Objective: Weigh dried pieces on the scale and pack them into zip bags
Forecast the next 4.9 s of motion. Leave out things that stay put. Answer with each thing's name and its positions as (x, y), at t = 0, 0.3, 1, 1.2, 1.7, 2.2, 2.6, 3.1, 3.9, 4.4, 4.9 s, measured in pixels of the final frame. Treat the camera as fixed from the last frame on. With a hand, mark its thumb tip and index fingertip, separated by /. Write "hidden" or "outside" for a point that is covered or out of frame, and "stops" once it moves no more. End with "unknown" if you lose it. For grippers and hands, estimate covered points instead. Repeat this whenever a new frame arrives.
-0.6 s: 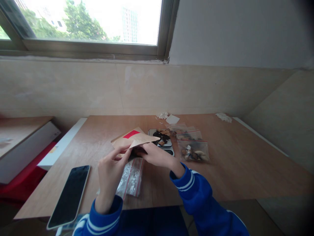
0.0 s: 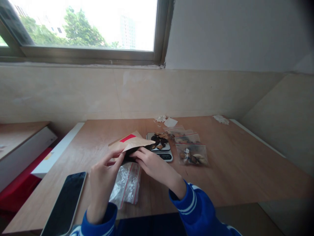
brown paper pouch: (130, 144) (131, 144) (131, 144) (132, 144) (131, 144) (131, 144) (132, 144) (132, 144) (132, 143) (128, 135) (123, 132)
dark dried peel piece: hidden hidden (175, 150) (169, 146) (171, 147) (173, 147) (170, 167) stops
left hand: (124, 154)/(122, 152) (125, 154)/(122, 152) (124, 153)/(121, 151) (124, 153)/(121, 151) (124, 153)/(121, 151) (125, 154)/(121, 152) (124, 154)/(121, 152) (124, 154)/(121, 152) (124, 153)/(121, 151) (116, 127)/(115, 125) (112, 134)/(105, 132)
right hand: (136, 159)/(127, 157) (137, 160)/(125, 158) (175, 146)/(173, 149) (165, 144)/(167, 146) (168, 146)/(168, 147) (170, 145)/(170, 146) (175, 163)/(174, 166) (174, 150)/(171, 147) (177, 150)/(175, 148) (170, 169)/(167, 165) (172, 169)/(168, 167)

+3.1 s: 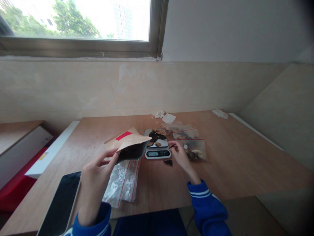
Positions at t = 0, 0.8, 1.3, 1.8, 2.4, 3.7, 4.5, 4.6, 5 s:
brown paper pouch: (127, 142) (127, 142) (122, 133) (117, 130) (114, 127) stops
clear zip bag with red seal: hidden hidden hidden hidden hidden (125, 176) (140, 171) (139, 173) (148, 162)
dark dried peel piece: (168, 163) (168, 163) (169, 164) (170, 164) (159, 140) hidden hidden hidden hidden
left hand: (119, 153)/(116, 151) (119, 153)/(116, 150) (109, 126)/(108, 123) (106, 132)/(99, 130) (106, 144)/(98, 139) (126, 174)/(122, 180) (142, 168)/(140, 177) (140, 167)/(138, 176) (133, 162)/(132, 169)
right hand: (172, 146)/(168, 143) (175, 147)/(173, 145) (168, 165)/(165, 162) (170, 165)/(166, 163) (162, 140)/(157, 140) (181, 162)/(175, 161) (141, 177)/(141, 181) (146, 173)/(146, 181) (162, 158)/(162, 169)

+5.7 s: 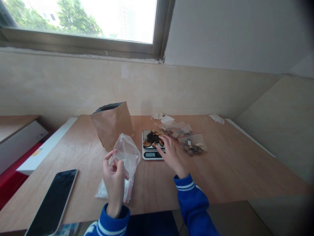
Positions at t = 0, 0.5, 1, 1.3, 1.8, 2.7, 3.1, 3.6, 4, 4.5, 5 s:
clear zip bag with red seal: (127, 153) (140, 151) (141, 150) (142, 150) (135, 149) (134, 149) (135, 150) (135, 151) (136, 152) (139, 152) (138, 153)
bunch of dried peel pieces: (153, 139) (153, 139) (153, 139) (153, 139) (153, 139) (153, 139) (151, 139) (152, 139) (156, 137) (141, 156) (140, 157)
left hand: (122, 160)/(117, 153) (137, 152)/(131, 149) (140, 152)/(133, 150) (142, 151)/(135, 150) (132, 151)/(127, 148) (131, 151)/(126, 148) (131, 152)/(127, 149) (131, 152)/(127, 149) (132, 152)/(128, 150) (135, 153)/(131, 149) unknown
right hand: (158, 146)/(160, 138) (155, 144)/(155, 140) (159, 140)/(158, 141) (148, 142)/(146, 141) (158, 144)/(153, 142) (157, 148)/(155, 145) (150, 138)/(147, 134) (147, 146)/(144, 143) (152, 137)/(151, 134) (141, 150)/(138, 145) (153, 141)/(149, 137)

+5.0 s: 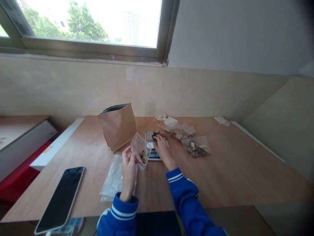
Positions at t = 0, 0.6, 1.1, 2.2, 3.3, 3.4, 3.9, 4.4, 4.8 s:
clear zip bag with red seal: (142, 152) (141, 152) (141, 152) (142, 154) (141, 154) (142, 153) (148, 162) (154, 160) (154, 163)
bunch of dried peel pieces: (143, 156) (143, 157) (143, 157) (143, 158) (141, 155) (141, 154) (149, 167) (155, 164) (155, 167)
right hand: (156, 141)/(152, 138) (155, 141)/(153, 137) (153, 137)/(150, 134) (153, 130)/(152, 131) (147, 142)/(144, 140) (148, 148)/(148, 141) (152, 155)/(145, 151) (162, 155)/(161, 149) (167, 154)/(163, 154)

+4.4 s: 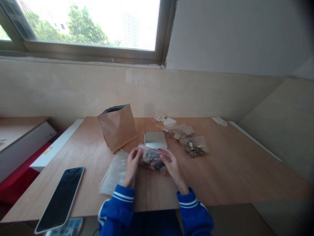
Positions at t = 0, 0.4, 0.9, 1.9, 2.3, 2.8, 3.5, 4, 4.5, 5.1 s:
clear zip bag with red seal: (153, 159) (153, 162) (155, 162) (155, 163) stops
left hand: (142, 150)/(142, 150) (139, 150)/(141, 151) (142, 152)/(143, 152) (141, 152)/(141, 153) (142, 152)/(141, 153) (142, 153)/(142, 154) (144, 154)/(143, 155) (144, 154)/(144, 155) (145, 155)/(146, 155) (146, 156)/(146, 156)
right hand: (161, 154)/(159, 149) (166, 153)/(162, 154) (171, 155)/(166, 154) (172, 154)/(169, 154) (172, 153)/(169, 154) (172, 154)/(170, 154) (169, 154)/(169, 154) stops

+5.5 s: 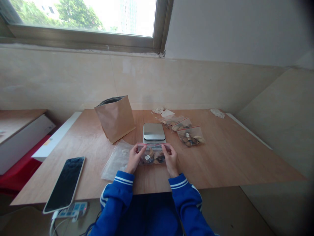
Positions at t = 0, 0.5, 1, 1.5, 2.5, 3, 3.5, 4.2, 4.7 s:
left hand: (146, 146)/(146, 146) (145, 146)/(145, 146) (146, 147)/(146, 146) (148, 148)/(147, 148) (148, 148)/(148, 148) stops
right hand: (163, 145)/(162, 145) (163, 146)/(162, 145) (162, 146)/(161, 145) (160, 146)/(160, 146) (157, 148)/(157, 149) (160, 148)/(159, 145) (150, 148)/(150, 148) (151, 150)/(151, 152) (153, 150)/(153, 152)

